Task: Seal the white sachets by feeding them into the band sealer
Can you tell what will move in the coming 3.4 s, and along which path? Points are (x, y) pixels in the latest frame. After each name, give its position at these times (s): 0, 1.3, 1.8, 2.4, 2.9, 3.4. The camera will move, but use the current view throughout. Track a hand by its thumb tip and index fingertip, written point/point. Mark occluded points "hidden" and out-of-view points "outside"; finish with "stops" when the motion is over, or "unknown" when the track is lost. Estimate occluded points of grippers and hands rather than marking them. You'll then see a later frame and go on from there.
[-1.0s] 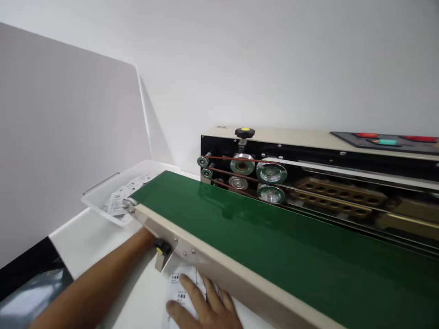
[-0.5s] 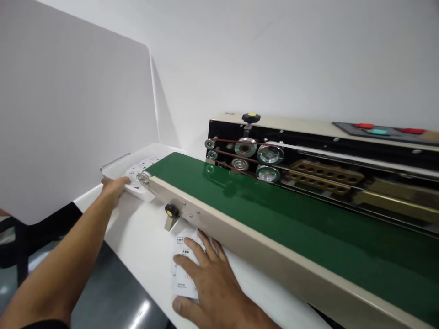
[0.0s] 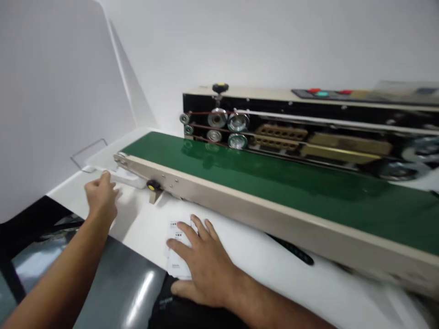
stack of white sachets: (180, 249) (225, 281) (228, 283) (232, 285) (235, 299) (232, 276)
white sachet: hidden (269, 300) outside (434, 194) (411, 190) (411, 190)
white sachet: hidden hidden hidden (262, 278) outside (438, 187)
left hand: (113, 179)/(113, 181) (244, 273)/(247, 265) unknown
right hand: (174, 293)/(169, 244) (288, 320)/(282, 293) outside outside outside outside

